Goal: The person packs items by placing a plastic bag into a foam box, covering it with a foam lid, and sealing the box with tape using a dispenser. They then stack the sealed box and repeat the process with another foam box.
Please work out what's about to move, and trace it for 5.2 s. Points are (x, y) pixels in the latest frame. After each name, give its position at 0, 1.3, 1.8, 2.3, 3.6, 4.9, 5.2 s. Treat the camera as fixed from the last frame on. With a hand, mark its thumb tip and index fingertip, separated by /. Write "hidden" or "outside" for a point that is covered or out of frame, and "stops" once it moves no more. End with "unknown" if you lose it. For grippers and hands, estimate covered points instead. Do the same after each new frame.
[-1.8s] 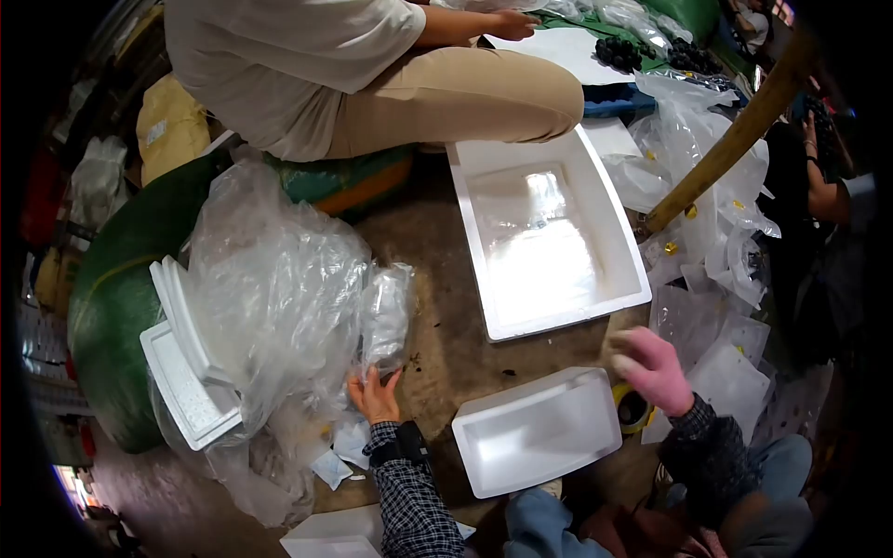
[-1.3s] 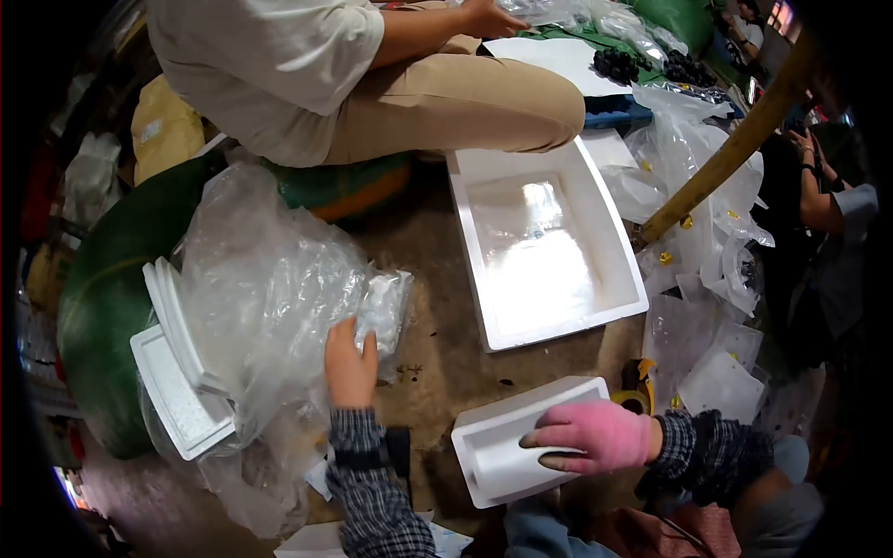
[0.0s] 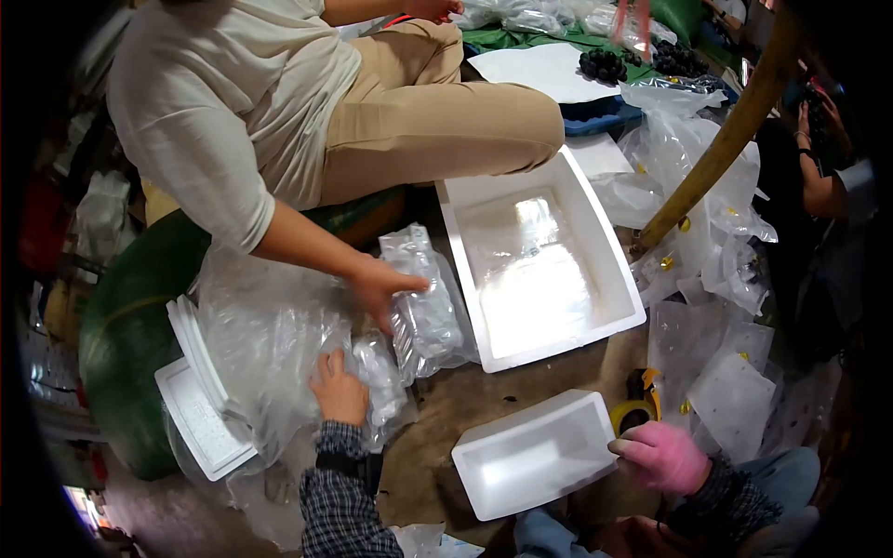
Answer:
clear inflated plastic bag: (380, 379) (548, 474) (520, 459) (515, 468) (494, 466) (522, 452) (522, 452)
small white and blue ice pack: (360, 470) (360, 470) (360, 470) (360, 470) (597, 438) hidden hidden
left hand: (358, 383)/(350, 379) (541, 501)/(551, 490) (541, 476)/(542, 457) (382, 492)/(393, 494) (564, 436)/(556, 431) (464, 495)/(427, 477) (496, 481)/(443, 459)
right hand: (624, 457)/(615, 445) (571, 455)/(569, 427) (558, 397)/(542, 401) (602, 466)/(589, 452) (593, 472)/(605, 439) (581, 439)/(574, 416) (614, 441)/(620, 426)

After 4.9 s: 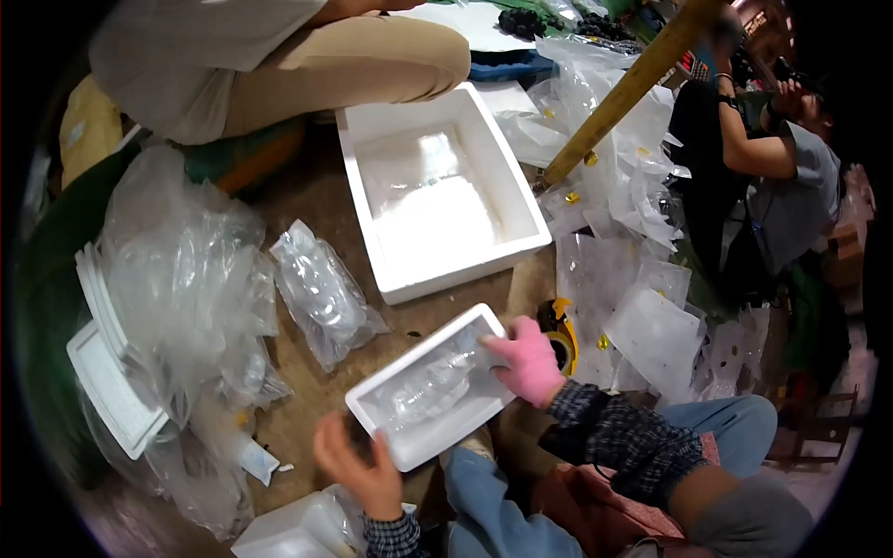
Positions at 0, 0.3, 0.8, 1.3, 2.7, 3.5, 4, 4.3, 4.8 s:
small white foam box: (433, 386) (443, 382) (440, 379) (434, 391) (434, 391) (434, 389) (436, 384) (452, 376) (452, 376)
white foam lid: (114, 391) (114, 391) (114, 391) (114, 391) (440, 413) (435, 390) (431, 378) (430, 375) (426, 387)
left hand: (376, 430)/(332, 411) (411, 418)/(350, 397) (400, 419)/(338, 395) (350, 509)/(306, 512) (419, 471)/(393, 459) (381, 403)/(349, 400) (374, 389)/(341, 385) (485, 427)/(460, 362) (489, 409)/(462, 358)
right hand: (496, 364)/(484, 338) (532, 365)/(536, 352) (563, 361)/(578, 324) (568, 367)/(564, 348) (508, 370)/(515, 315) (493, 340)/(504, 298) (489, 333)/(510, 298) (486, 334)/(499, 299) (449, 335)/(454, 319)

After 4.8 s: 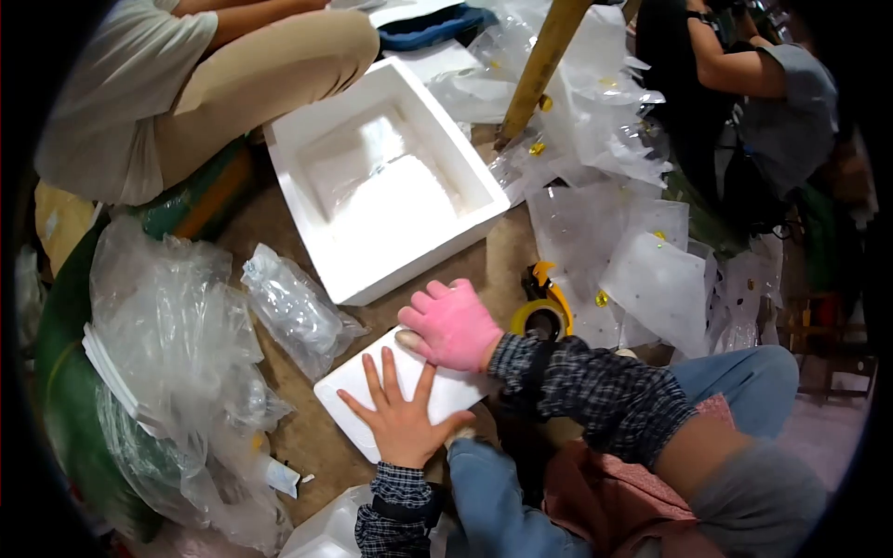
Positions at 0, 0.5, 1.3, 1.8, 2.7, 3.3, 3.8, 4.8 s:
small white foam box: (402, 393) (402, 393) (402, 393) (402, 393) (445, 365) (406, 381) (357, 420) (363, 425)
white foam lid: (402, 389) (414, 374) (414, 374) (414, 374) (419, 374) (388, 383) (340, 419) (347, 432)
yellow tape dispenser: (541, 307) (539, 314) (508, 302) (518, 291) (560, 372) (502, 380) (391, 354) (483, 424)
left hand: (467, 405)/(427, 358) (447, 387)/(415, 356) (461, 365)/(430, 333) (460, 364)/(430, 333) (457, 361)/(425, 330) (408, 401)/(361, 364) (362, 441)/(304, 420) (368, 432)/(374, 430)
right hand: (409, 336)/(412, 317) (544, 317)/(561, 292) (519, 296)/(480, 261) (528, 285)/(491, 251) (578, 364)/(534, 331) (517, 379)/(509, 328) (410, 355)/(366, 315) (506, 416)/(451, 391)

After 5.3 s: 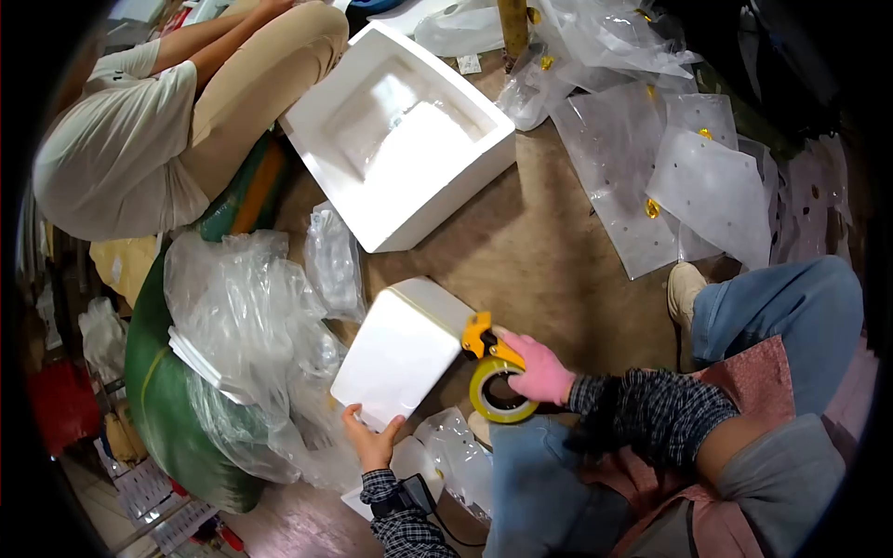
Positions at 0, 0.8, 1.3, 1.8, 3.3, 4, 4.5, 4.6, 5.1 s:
small white foam box: (405, 349) (392, 357) (405, 368) (437, 371) (452, 383) (458, 373) (467, 365) (458, 373) (394, 362)
white foam lid: (393, 359) (376, 361) (401, 374) (430, 373) (447, 382) (457, 370) (468, 370) (458, 373) (358, 338)
yellow tape dispenser: (497, 374) (487, 429) (513, 352) (521, 307) (400, 374) (520, 339) (527, 330) (510, 331) (451, 286)
left hand: (391, 413)/(355, 400) (402, 428)/(353, 419) (473, 406)/(405, 399) (490, 387)/(438, 345) (430, 384)/(392, 377) (428, 382)/(406, 383) (420, 416)/(427, 380) (399, 416)/(412, 398) (425, 421)/(324, 363)
right hand: (513, 372)/(494, 324) (499, 430)/(462, 394) (524, 343)/(488, 303) (536, 304)/(483, 278) (441, 384)/(393, 367) (560, 346)/(524, 335) (537, 333)/(526, 318) (525, 337)/(504, 319) (460, 280)/(419, 264)

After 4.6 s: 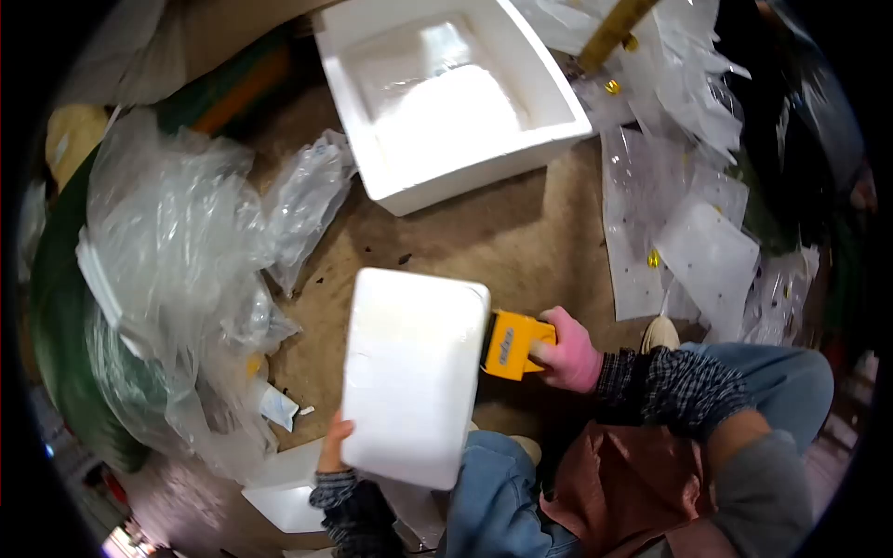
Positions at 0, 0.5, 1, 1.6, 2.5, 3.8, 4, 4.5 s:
small white foam box: (414, 377) (376, 350) (370, 343) (347, 393) (370, 392) (393, 396) (392, 390) (385, 385)
white foam lid: (414, 377) (332, 306) (369, 267) (363, 375) hidden (445, 329) (419, 360) (382, 359)
yellow tape dispenser: (516, 346) (454, 274) (477, 324) (454, 346) (429, 323) (501, 417) (558, 370) (500, 357)
left hand: (343, 419)/(356, 397) (410, 444)/(281, 340) (385, 390)/(304, 316) (404, 455)/(292, 426) (409, 468)/(351, 421) (481, 424)/(371, 399) (460, 444)/(369, 401) (446, 424)/(361, 390)
right hand: (529, 356)/(518, 331) (471, 271)/(418, 237) (493, 322)/(439, 299) (468, 340)/(417, 310) (442, 315)/(399, 289) (509, 408)/(464, 400) (568, 369)/(519, 329) (511, 345)/(450, 325)

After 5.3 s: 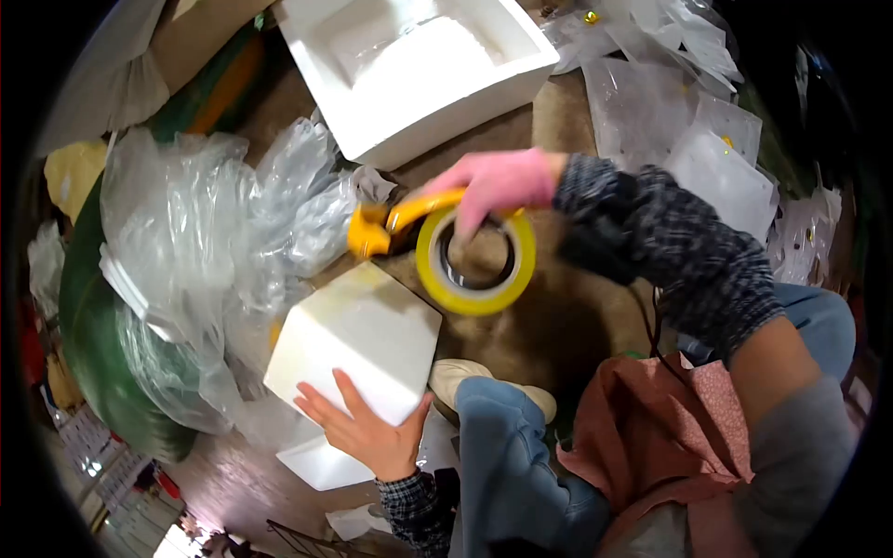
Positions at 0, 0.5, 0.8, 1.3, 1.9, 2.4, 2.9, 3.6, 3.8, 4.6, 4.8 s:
small white foam box: (356, 352) (358, 351) (349, 365) (331, 370) (335, 358) (309, 381) (304, 383) (296, 405) (298, 408) (350, 334) (331, 383)
white foam lid: (318, 307) (325, 301) (337, 305) (358, 312) (384, 320) (338, 337) (307, 376) (279, 414) (283, 400) (295, 360) (259, 366)
yellow tape dispenser: (453, 248) (476, 390) (425, 305) (424, 341) (545, 413) (510, 346) (416, 377) (284, 444) (261, 466) (413, 333) (400, 374)
left hand: (426, 390)/(331, 368) (435, 381)/(336, 377) (400, 403)/(320, 369) (402, 384)/(316, 385) (412, 374)/(312, 366) (395, 386)/(300, 378) (360, 433)/(321, 398) (366, 442)/(327, 431) (321, 433)/(288, 439) (345, 392)/(333, 379) (281, 424)/(285, 412)
right hand: (460, 236)/(402, 215) (494, 396)/(466, 346) (434, 298)/(379, 271) (438, 340)/(400, 281) (563, 404)/(504, 389) (525, 343)/(473, 307) (476, 382)/(388, 367) (333, 466)/(267, 454) (286, 473)/(252, 463) (437, 353)/(413, 332) (444, 403)/(384, 343)

